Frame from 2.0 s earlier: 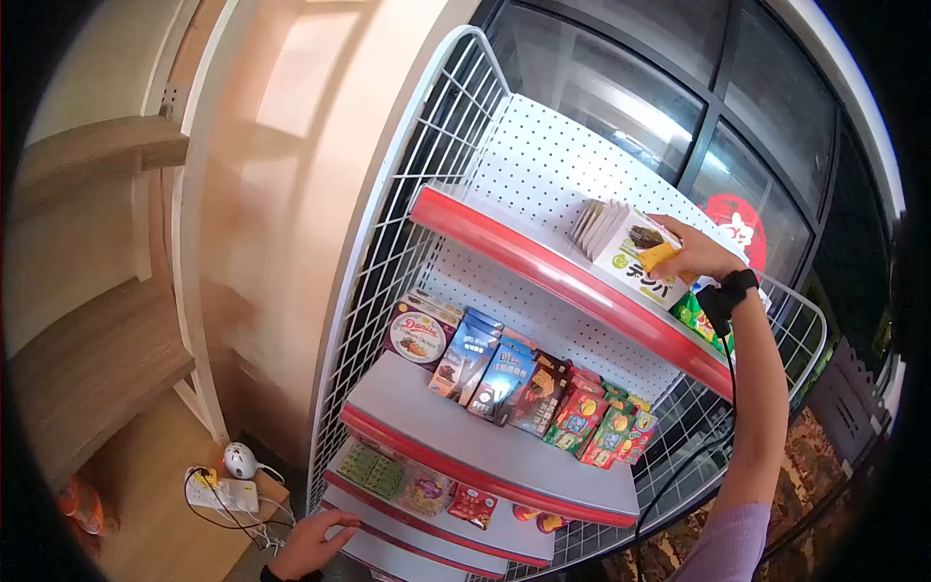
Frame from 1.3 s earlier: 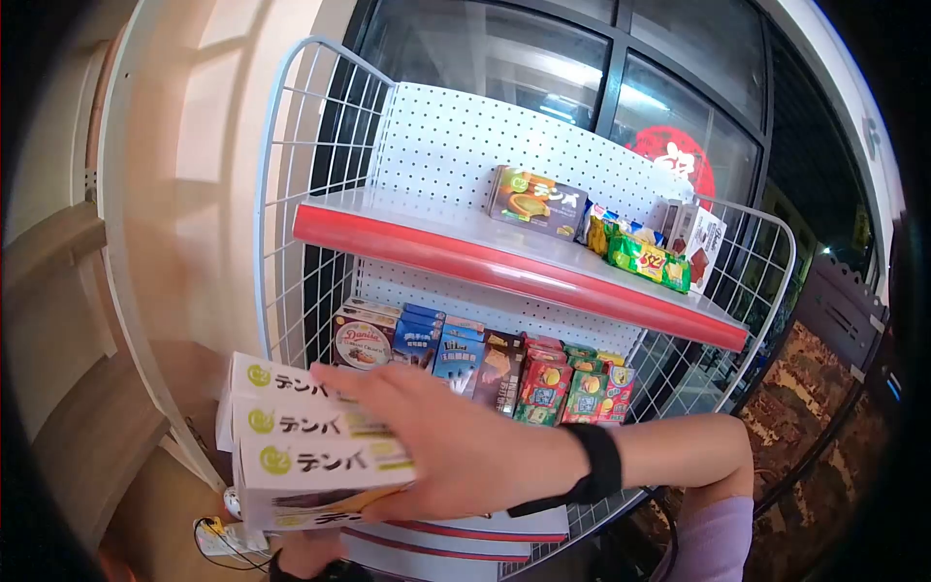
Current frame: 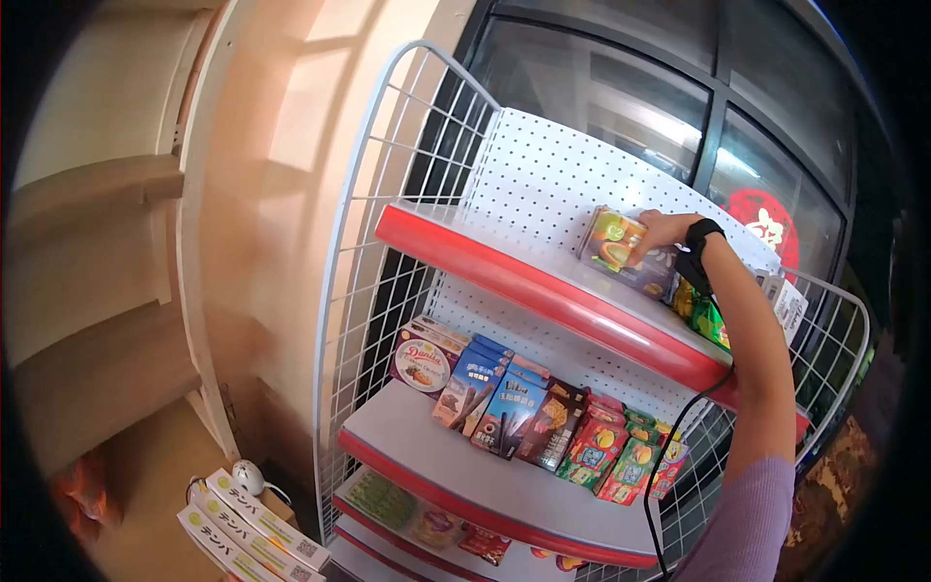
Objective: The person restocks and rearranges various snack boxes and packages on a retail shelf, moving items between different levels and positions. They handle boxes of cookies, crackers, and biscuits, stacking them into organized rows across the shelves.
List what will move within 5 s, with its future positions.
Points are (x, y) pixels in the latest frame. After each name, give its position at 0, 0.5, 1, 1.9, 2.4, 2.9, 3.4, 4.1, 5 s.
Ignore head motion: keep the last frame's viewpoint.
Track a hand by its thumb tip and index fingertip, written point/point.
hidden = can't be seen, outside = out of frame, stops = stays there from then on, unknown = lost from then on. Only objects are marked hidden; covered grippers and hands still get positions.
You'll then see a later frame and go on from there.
stack of white and yellow cracker boxes: (250, 535) outside hidden hidden hidden hidden hidden hidden hidden
stack of purple biscuit boxes: (633, 253) (716, 97) (231, 492) (35, 366) hidden hidden hidden hidden hidden
left hand: (234, 550)/(257, 532) outside unknown
right hand: (633, 267)/(634, 237) (711, 167)/(703, 78) (273, 417)/(258, 295) (48, 390)/(41, 359) unknown

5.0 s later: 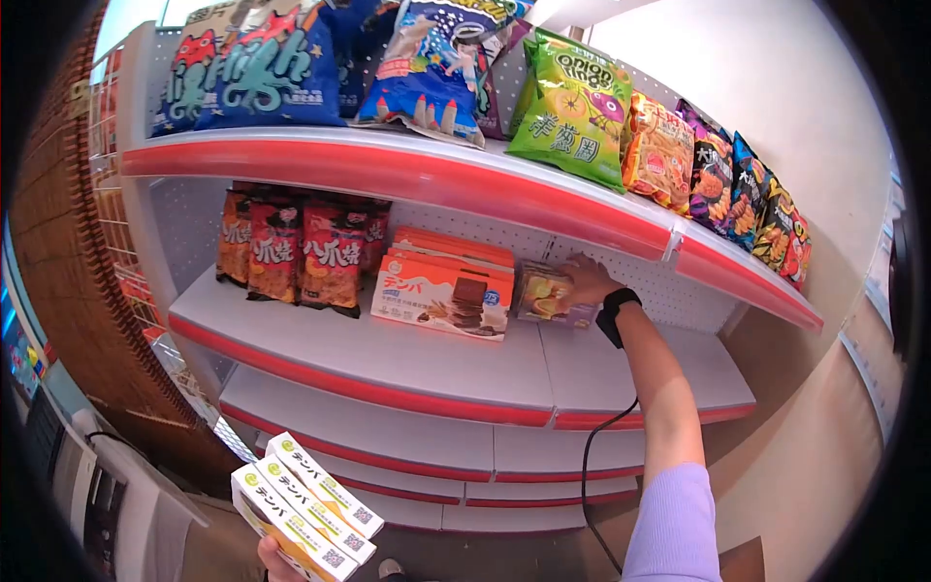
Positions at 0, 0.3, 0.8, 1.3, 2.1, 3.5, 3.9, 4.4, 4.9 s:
stack of white and yellow cracker boxes: (305, 509) (324, 490) (373, 480) (482, 439) (559, 326) (556, 333) stops
left hand: (259, 535)/(288, 509) (284, 517)/(310, 491) (347, 515)/(364, 463) (494, 479)/(476, 439) (402, 488)/(396, 463) (396, 477)/(392, 456) stops
right hand: (563, 313)/(557, 273) (559, 307)/(576, 267) (560, 300)/(576, 269) (531, 479)/(515, 375) (572, 341)/(571, 282) (582, 337)/(584, 292) (587, 336)/(583, 297) (585, 340)/(592, 300) (600, 342)/(605, 303)

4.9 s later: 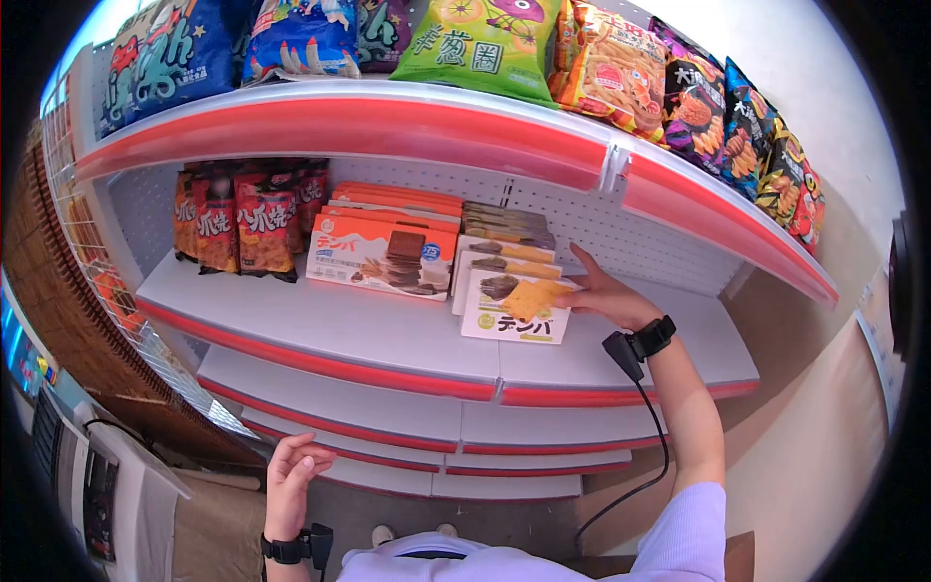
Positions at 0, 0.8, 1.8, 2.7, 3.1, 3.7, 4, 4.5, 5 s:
right hand: (557, 303)/(573, 256) (665, 491)/(684, 452) unknown

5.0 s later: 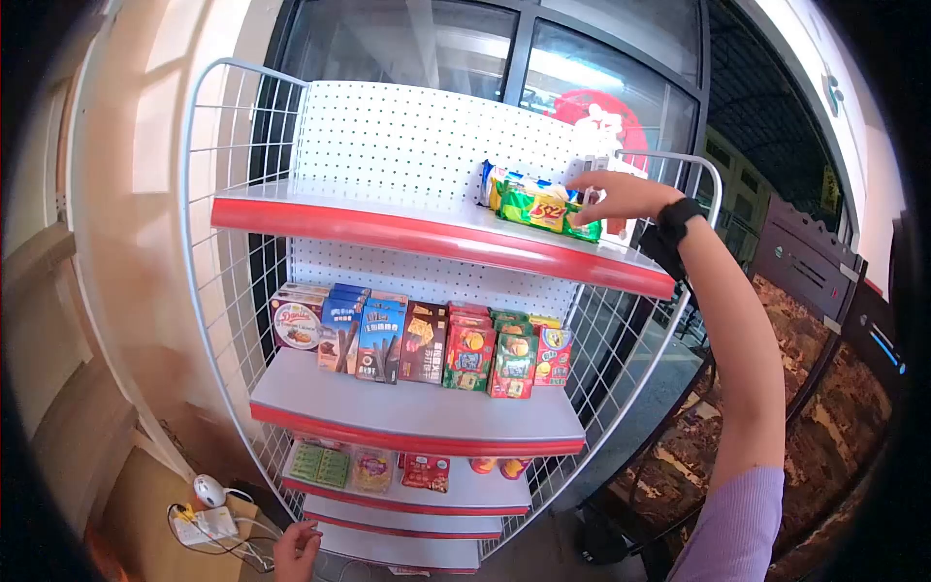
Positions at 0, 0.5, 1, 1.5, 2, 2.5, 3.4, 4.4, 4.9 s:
bunch of green and yellow biscuit packs: (544, 208) (542, 208) (547, 212) (548, 134) (273, 484) (298, 552) outside hidden hidden
blue and white wafer packs: (496, 180) (496, 180) (496, 180) (496, 180) (496, 180) (496, 180) (515, 111) hidden hidden
left hand: (315, 542)/(314, 529) (305, 532)/(300, 519) (343, 525)/(339, 513) (391, 484)/(353, 451) (289, 549)/(286, 483) outside/(281, 550) outside unknown
right hand: (580, 225)/(573, 187) (540, 222)/(525, 191) (556, 237)/(528, 204) (555, 184)/(528, 100) (389, 505)/(277, 396) (540, 187)/(527, 151) (521, 137)/(511, 93) unknown

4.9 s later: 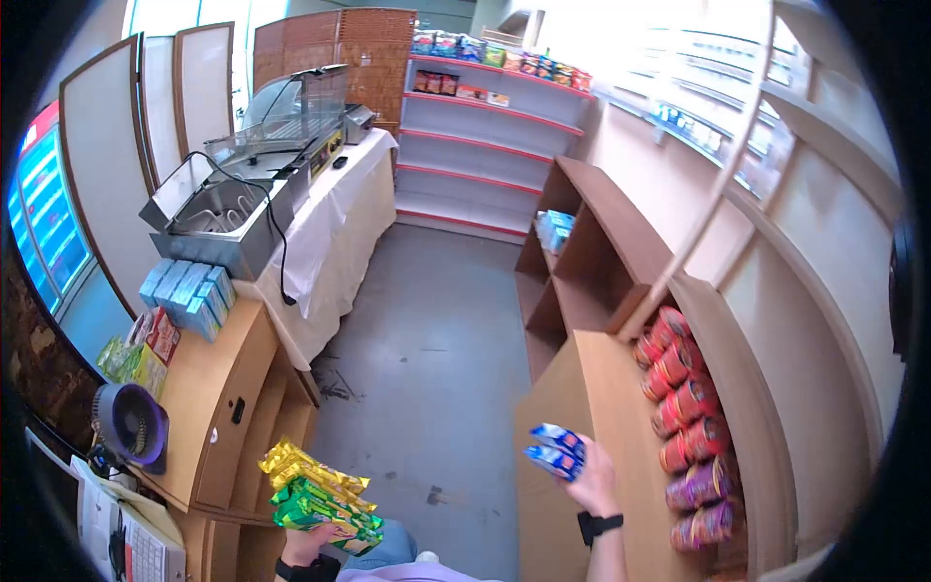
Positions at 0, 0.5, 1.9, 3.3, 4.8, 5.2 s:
bunch of green and yellow biscuit packs: (320, 499) (368, 270) (477, 138) (482, 128) (526, 105) (522, 108)
blue and white wafer packs: (557, 451) (487, 294) (536, 117) (521, 104) stops
left hand: (336, 523)/(321, 491) (384, 285)/(374, 266) (484, 141)/(471, 134) (487, 128)/(483, 130) (517, 96)/(522, 90) (517, 96)/(520, 89)
right hand: (556, 475)/(576, 443) (488, 295)/(499, 272) (535, 115)/(538, 104) (522, 100)/(523, 93) (529, 107)/(521, 98) (526, 111)/(520, 102)

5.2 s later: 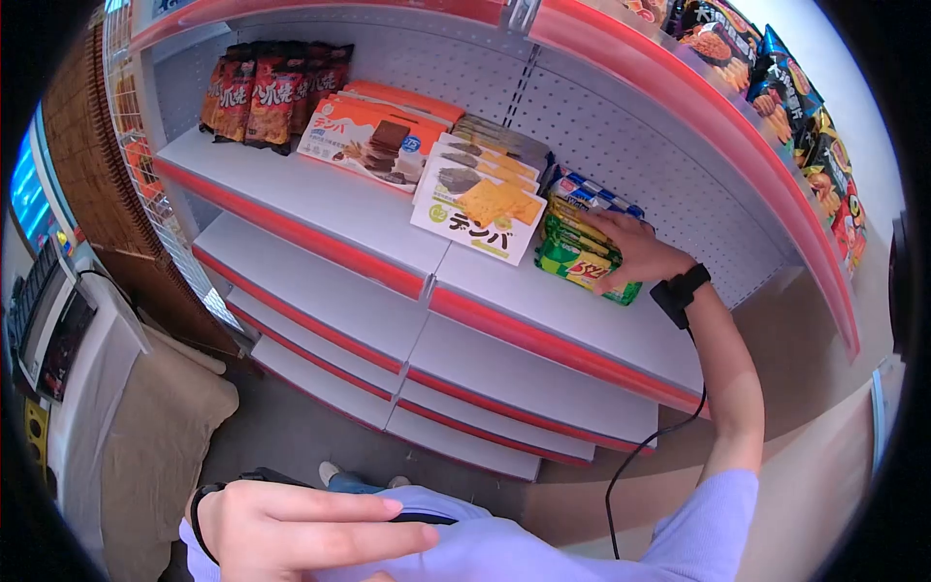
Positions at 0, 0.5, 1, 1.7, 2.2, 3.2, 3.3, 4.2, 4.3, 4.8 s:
right hand: (599, 297)/(586, 217) (586, 285)/(596, 222) (606, 311)/(632, 240) outside unknown

